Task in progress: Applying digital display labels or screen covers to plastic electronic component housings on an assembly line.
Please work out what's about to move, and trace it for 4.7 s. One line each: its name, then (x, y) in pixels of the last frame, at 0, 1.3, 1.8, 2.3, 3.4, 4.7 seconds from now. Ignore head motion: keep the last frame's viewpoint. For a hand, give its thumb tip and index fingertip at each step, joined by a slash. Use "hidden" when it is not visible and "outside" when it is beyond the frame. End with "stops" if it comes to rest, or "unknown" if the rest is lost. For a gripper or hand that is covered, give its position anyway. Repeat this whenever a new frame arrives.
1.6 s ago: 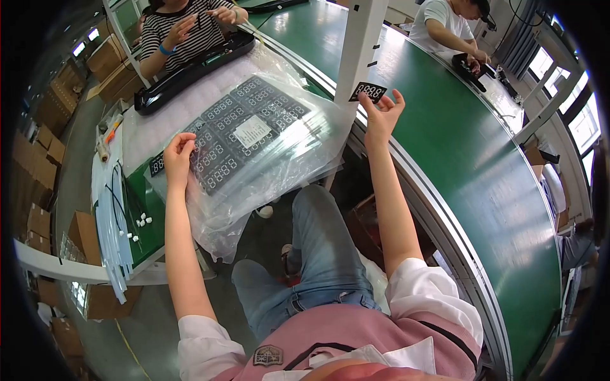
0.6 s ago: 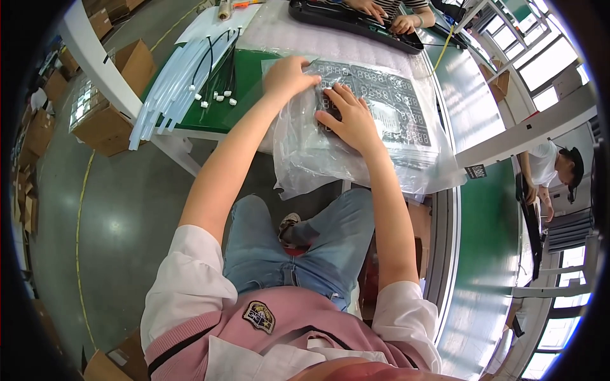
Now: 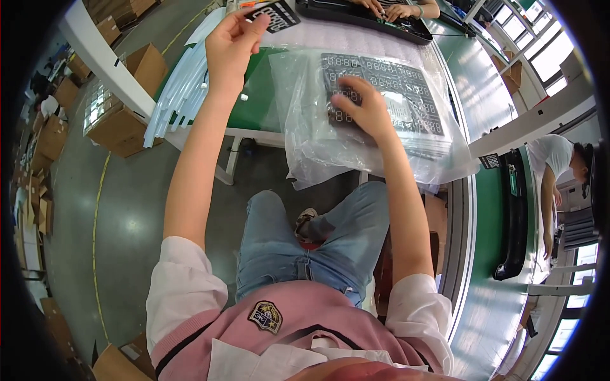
black digit display label: (274, 15) (455, 139) (373, 78) (507, 72) (427, 83) hidden
plastic bag of label sheets: (374, 105) (374, 105) (383, 106) (417, 61) (383, 124) (383, 124)
clear plastic backing sheet: hidden (306, 116) (222, 98) (285, 150) hidden hidden
left hand: (265, 21)/(259, 18) (306, 136)/(310, 126) (123, 113)/(127, 102) (304, 200)/(307, 193) outside (383, 177)/(393, 162)
right hand: (339, 95)/(345, 80) (429, 179)/(455, 161) (365, 142)/(375, 113) (482, 81)/(493, 74) (394, 175)/(427, 107) (385, 111)/(409, 94)

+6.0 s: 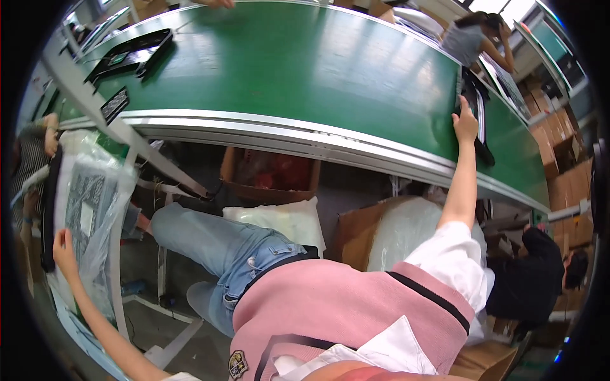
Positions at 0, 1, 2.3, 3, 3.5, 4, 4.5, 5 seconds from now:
black digit display label: hidden hidden (95, 238) (105, 248) stops
black plastic console housing: (474, 114) hidden (69, 301) (75, 303) (74, 302) (71, 299) (73, 295) (74, 282)
left hand: (67, 231)/(67, 230) (86, 316)/(57, 300) (70, 255)/(73, 254) (73, 255)/(78, 262) (74, 255)/(79, 263) (72, 254)/(76, 259) (73, 253)/(76, 257) (72, 249)/(75, 253)
right hand: (457, 115)/(469, 96) (265, 72)/(279, 12) (87, 222)/(88, 216) (95, 234)/(95, 227) stops

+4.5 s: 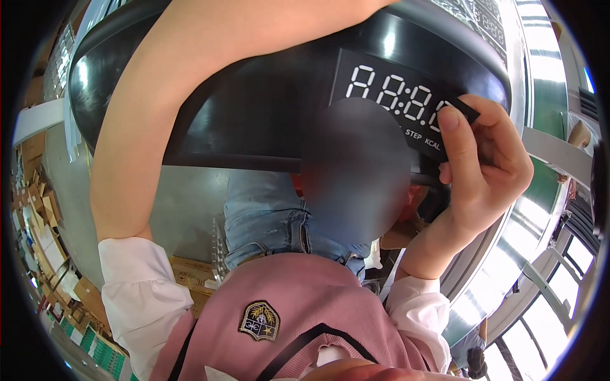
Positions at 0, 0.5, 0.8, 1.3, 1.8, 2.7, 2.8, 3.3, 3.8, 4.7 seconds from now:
black digit display label: (561, 172) (561, 172) (561, 172) (561, 172) (561, 172) (561, 172) (561, 172) (561, 172) (561, 172) (518, 225)
black digit display label: (398, 101) (395, 101) (386, 101) (392, 106) (413, 106) (476, 347) (490, 363) hidden hidden hidden
black plastic console housing: (291, 90) (335, 86) (350, 84) (380, 85) (510, 144) (517, 213) (537, 297) (542, 255) hidden hidden
left hand: outside outside outside outside (452, 29)/outside unknown
right hand: (444, 106)/(454, 94) (439, 107)/(457, 93) (434, 106)/(457, 89) (440, 111)/(482, 98) (448, 119)/(514, 106) outside/(484, 380) outside (523, 230)/(538, 229) (553, 171)/(559, 171) (452, 236)/(493, 250)

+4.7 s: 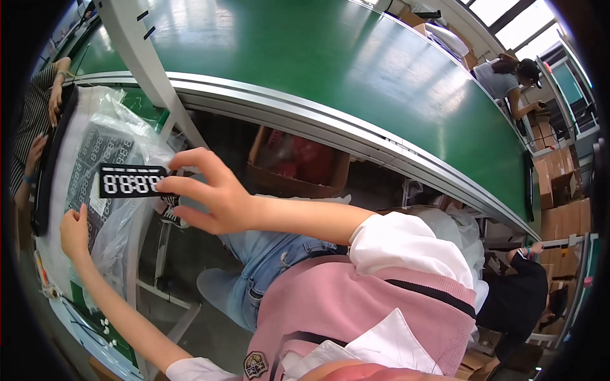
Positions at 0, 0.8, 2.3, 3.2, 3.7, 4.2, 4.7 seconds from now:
black digit display label: (133, 181) (54, 225) (60, 209) stops
left hand: (82, 205)/(78, 219) (86, 201)/(83, 206) stops
right hand: (182, 209)/(164, 185) (71, 224)/(58, 212) (77, 213)/(68, 199) stops

